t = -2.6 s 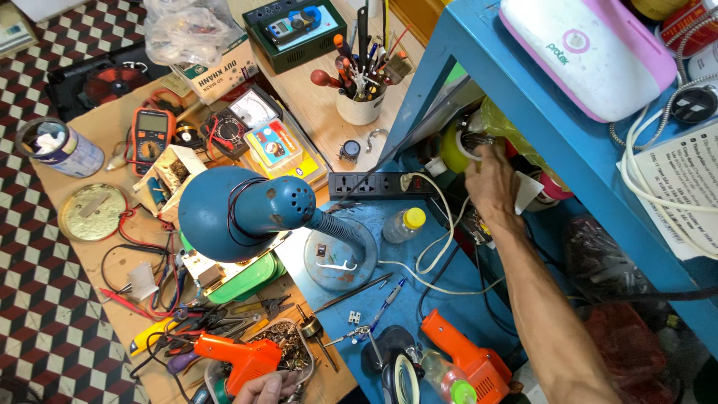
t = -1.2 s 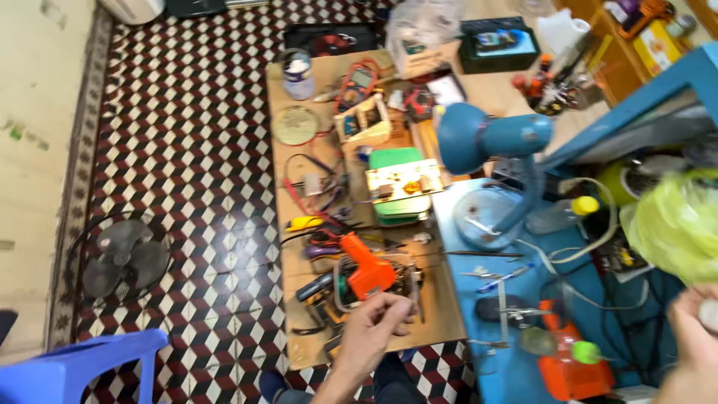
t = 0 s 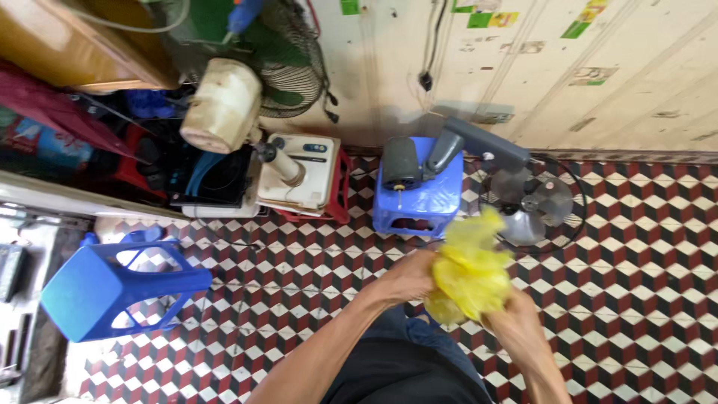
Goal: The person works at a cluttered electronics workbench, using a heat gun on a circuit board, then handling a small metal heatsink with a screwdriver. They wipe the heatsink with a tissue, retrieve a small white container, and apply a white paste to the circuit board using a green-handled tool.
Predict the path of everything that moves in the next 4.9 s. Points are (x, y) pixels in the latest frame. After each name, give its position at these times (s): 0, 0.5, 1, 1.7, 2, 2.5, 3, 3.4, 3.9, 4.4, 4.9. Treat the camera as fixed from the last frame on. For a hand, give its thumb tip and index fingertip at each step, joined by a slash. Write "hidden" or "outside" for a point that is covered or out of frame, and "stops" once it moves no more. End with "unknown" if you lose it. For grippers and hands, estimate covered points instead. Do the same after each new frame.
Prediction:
yellow plastic bag: (469, 269) (385, 165) (396, 158) (383, 139) outside stops
small white paste jar: hidden (466, 240) (511, 212) (546, 198) (607, 222) outside outside outside outside outside hidden
round jar lid with white inside: hidden (467, 253) (513, 234) (538, 242) (575, 267) outside outside outside outside outside outside
left hand: (456, 286)/(465, 266) (389, 170)/(369, 166) (398, 190)/(396, 173) (397, 163)/(393, 162) (537, 232)/(549, 241) (656, 395)/outside outside outside outside outside outside
right hand: (480, 308)/(470, 302) (469, 230)/(451, 232) (521, 231)/(513, 229) (516, 240)/(543, 234) (554, 248)/(590, 248) outside outside outside outside outside outside

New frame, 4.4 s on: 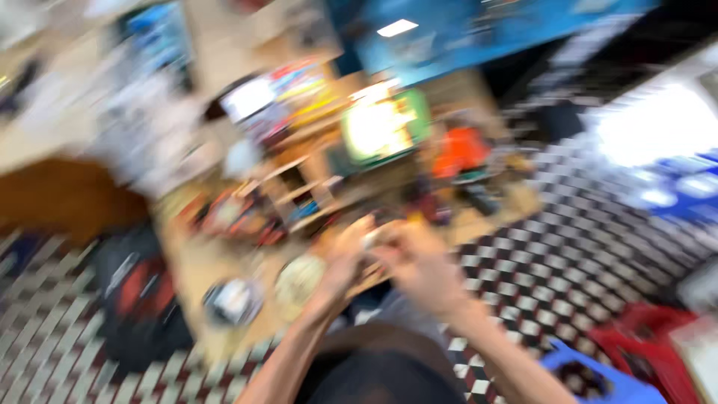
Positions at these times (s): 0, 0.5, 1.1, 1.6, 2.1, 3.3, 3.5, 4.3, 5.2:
small white paste jar: (371, 239) (371, 236) (366, 266) (351, 221) (337, 180) (298, 111) (299, 103) stops
round jar lid with white inside: (402, 274) (388, 239) hidden hidden (416, 76) (436, 126) (431, 127) (414, 198) (370, 233)
left hand: (363, 223)/(376, 226) (359, 237)/(364, 228) (370, 277)/(377, 255) (354, 281)/(349, 278) (352, 183)/(348, 170) (306, 113)/(292, 100) (311, 108)/(289, 90) (323, 204)/(344, 210) (344, 237)/(371, 230)
right hand: (378, 250)/(383, 230) (376, 248)/(386, 223) (385, 273)/(374, 246) (423, 256)/(393, 236) (403, 87)/(421, 60) (434, 139)/(456, 108) (429, 144)/(452, 110) (415, 213)/(430, 179) (376, 250)/(386, 210)

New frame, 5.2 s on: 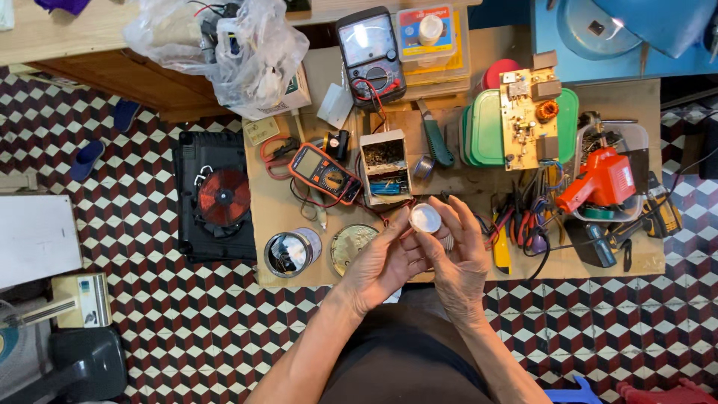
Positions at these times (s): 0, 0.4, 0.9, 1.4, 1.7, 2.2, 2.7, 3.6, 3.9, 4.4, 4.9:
round jar lid with white inside: (425, 218) (358, 219) (290, 213) (308, 172) (366, 153) (423, 149) (484, 140) (471, 135) (463, 133) (465, 125) (465, 119)
green-handled knife: (434, 137) (434, 137) (403, 116) (401, 148) (548, 258) (672, 219) (706, 189) (593, 143) (580, 142) (586, 128) (594, 126)
left hand: (396, 213)/(425, 213) (338, 221)/(360, 208) (270, 219)/(286, 196) (286, 172)/(305, 155) (346, 152)/(367, 139) (404, 153)/(422, 125) (469, 142)/(485, 115) (453, 107)/(483, 123) (445, 107)/(472, 117) (453, 120)/(469, 108) (452, 113)/(468, 104)
right hand: (424, 238)/(451, 200) (392, 231)/(404, 190) (405, 136)/(411, 120) (405, 169)/(418, 149) (569, 248)/(564, 210) (634, 221)/(615, 197) (630, 183)/(639, 162) (521, 147)/(535, 125) (514, 146)/(523, 126) (516, 137)/(527, 116) (518, 133)/(532, 111)

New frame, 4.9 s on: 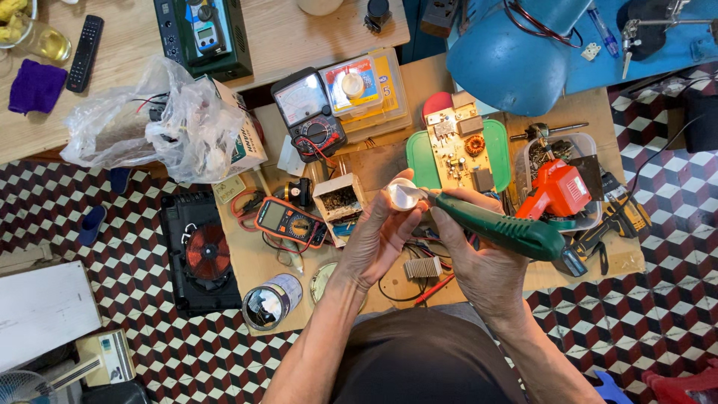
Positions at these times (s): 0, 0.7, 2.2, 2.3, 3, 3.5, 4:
round jar lid with white inside: (402, 194) (402, 195) (402, 203) (395, 197) (388, 167) (384, 131) (332, 182)
green-handled knife: (488, 223) (490, 227) (498, 191) (495, 190) (600, 236) (620, 260) (592, 256)
left hand: (382, 195)/(408, 176) (373, 188)/(413, 182) (377, 198)/(413, 183) (372, 194)/(409, 180) (372, 161)/(393, 162) (364, 126)/(377, 128) (318, 177)/(328, 178)
right hand: (437, 218)/(449, 195) (434, 220)/(443, 197) (475, 194)/(464, 187) (483, 191)/(472, 185) (589, 232)/(585, 216) (600, 250)/(600, 233) (575, 250)/(574, 230)

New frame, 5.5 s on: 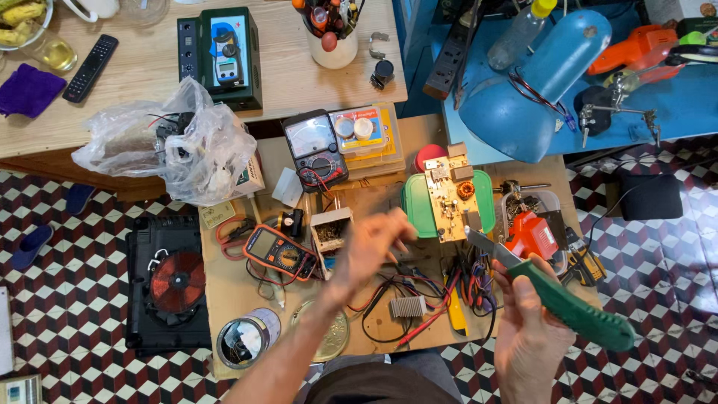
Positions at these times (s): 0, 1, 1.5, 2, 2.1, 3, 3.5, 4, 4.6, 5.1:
green-handled knife: (550, 290) (444, 285) (496, 279) (498, 273) (500, 274) (494, 252) (451, 234) (445, 225) stops
circuit board with copper coil: (452, 195) (452, 195) (452, 195) (473, 202) (468, 205) (446, 199) stops
left hand: (392, 207)/(406, 223) (437, 252)/(444, 269) (411, 192)/(411, 184) (446, 168)/(448, 177) (436, 173)/(439, 178) (425, 215)/(413, 181) (436, 234)/(417, 177) (437, 230)/(417, 175) stops
right hand: (521, 282)/(533, 261) (460, 301)/(472, 264) (485, 273)/(492, 255) (490, 257)/(498, 248) (494, 258)/(504, 248) (474, 268)/(492, 252) (442, 247)/(458, 218) (437, 236)/(451, 209) stops

